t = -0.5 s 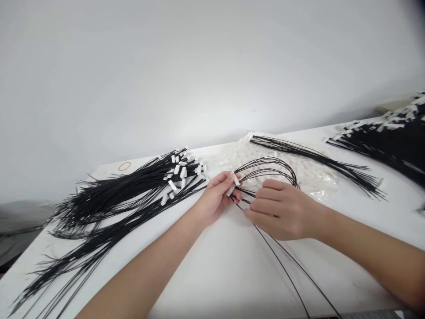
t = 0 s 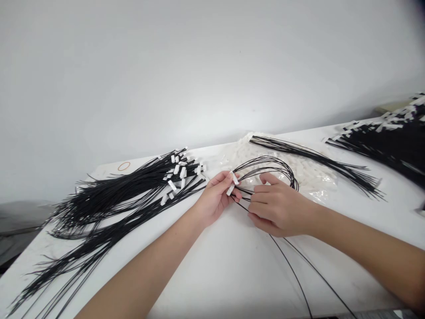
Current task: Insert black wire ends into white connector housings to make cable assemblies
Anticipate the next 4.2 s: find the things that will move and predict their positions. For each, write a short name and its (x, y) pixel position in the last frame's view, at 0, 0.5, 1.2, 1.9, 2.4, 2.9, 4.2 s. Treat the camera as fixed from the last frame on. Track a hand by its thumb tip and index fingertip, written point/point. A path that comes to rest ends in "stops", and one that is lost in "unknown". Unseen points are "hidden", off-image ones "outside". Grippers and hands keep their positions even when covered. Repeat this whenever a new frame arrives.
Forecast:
black wire assembly with two white connectors: (266, 181) (265, 180) (267, 180) (267, 187) (266, 190) stops
right hand: (254, 212)/(261, 216) (255, 221)/(251, 226) (290, 155)/(286, 156) (289, 153)/(274, 152) (269, 187)/(272, 198) (267, 186)/(280, 198) (260, 190)/(259, 193)

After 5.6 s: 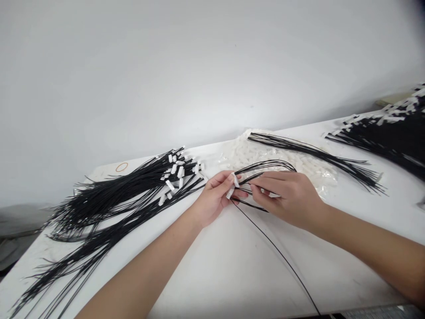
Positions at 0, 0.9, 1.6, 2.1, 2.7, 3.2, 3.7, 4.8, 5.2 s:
right hand: (257, 187)/(255, 194) (269, 164)/(261, 160) (253, 212)/(257, 218) (302, 132)/(296, 140) (293, 141)/(295, 142) (264, 180)/(267, 187) (262, 178)/(271, 185) (257, 188)/(256, 190) (264, 171)/(261, 160)

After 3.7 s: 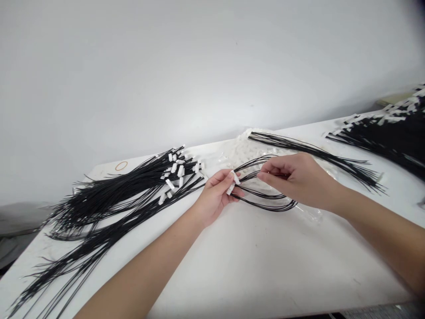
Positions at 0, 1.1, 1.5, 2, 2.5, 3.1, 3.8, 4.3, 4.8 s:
black wire assembly with two white connectors: (264, 183) (265, 186) (269, 190) (304, 157) (306, 145) outside hidden hidden hidden
left hand: (234, 174)/(238, 176) (236, 177)/(240, 178) (235, 177)/(240, 179) (247, 193)/(245, 183) (242, 183)/(241, 179) (239, 182)/(239, 171) (239, 184)/(240, 173) (242, 187)/(241, 175) (242, 188)/(241, 175)
right hand: (263, 177)/(272, 184) (258, 187)/(257, 190) (265, 170)/(262, 159) (352, 104)/(314, 111) (307, 121)/(271, 151) outside outside outside unknown

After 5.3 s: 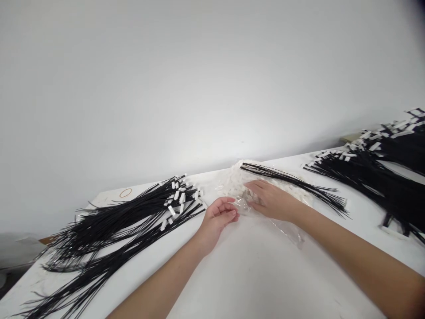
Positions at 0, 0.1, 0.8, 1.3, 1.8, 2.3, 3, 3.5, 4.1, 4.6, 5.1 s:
black wire bundle with one white connector: hidden hidden hidden hidden hidden hidden (108, 248) (97, 239) (87, 229) (57, 225) (88, 220)
left hand: (235, 212)/(235, 202) (235, 213)/(234, 202) (231, 222)/(230, 208) (170, 225)/(169, 217) (153, 237)/(158, 237) (150, 240)/(157, 238) (154, 209)/(155, 212) (153, 196)/(153, 197) (123, 212)/(106, 183) (125, 191)/(112, 169) unknown

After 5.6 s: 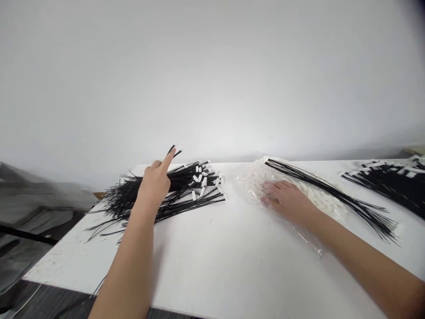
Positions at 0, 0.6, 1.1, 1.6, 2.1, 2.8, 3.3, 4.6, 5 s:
black wire bundle with one white connector: (146, 182) (145, 182) (98, 164) (151, 137) (221, 186) (216, 208) (242, 238) (236, 255) (238, 257)
left hand: (162, 175)/(174, 154) (171, 169)/(173, 147) (175, 176)/(184, 180) (199, 193)/(203, 200) (217, 213)/(223, 223) (198, 187)/(194, 195) (235, 217)/(248, 198) (244, 213)/(254, 209) (246, 223)/(253, 214)

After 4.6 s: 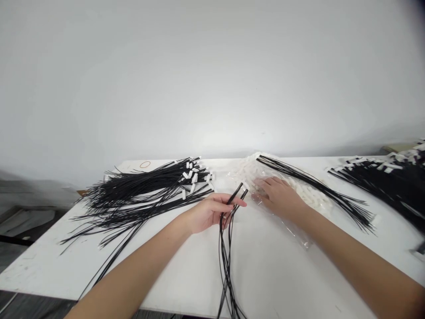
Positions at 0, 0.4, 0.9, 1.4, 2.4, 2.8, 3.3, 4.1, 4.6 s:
black wire bundle with one white connector: (226, 253) (227, 254) (221, 246) (231, 248) (251, 227) (245, 207) (245, 215) (225, 244) (218, 252)
left hand: (234, 210)/(245, 205) (236, 220)/(244, 210) (227, 198)/(234, 197) (237, 211)/(245, 196) (237, 206)/(241, 216) (234, 212)/(236, 221) (236, 207)/(244, 213) (224, 192)/(226, 189) (224, 187)/(221, 201)
right hand: (256, 194)/(255, 184) (255, 194)/(255, 184) (257, 193)/(256, 188) (263, 200)/(253, 195) (279, 183)/(267, 198) (307, 159)/(298, 180) (292, 177)/(276, 199) (247, 252)/(251, 260) (265, 191)/(263, 190)

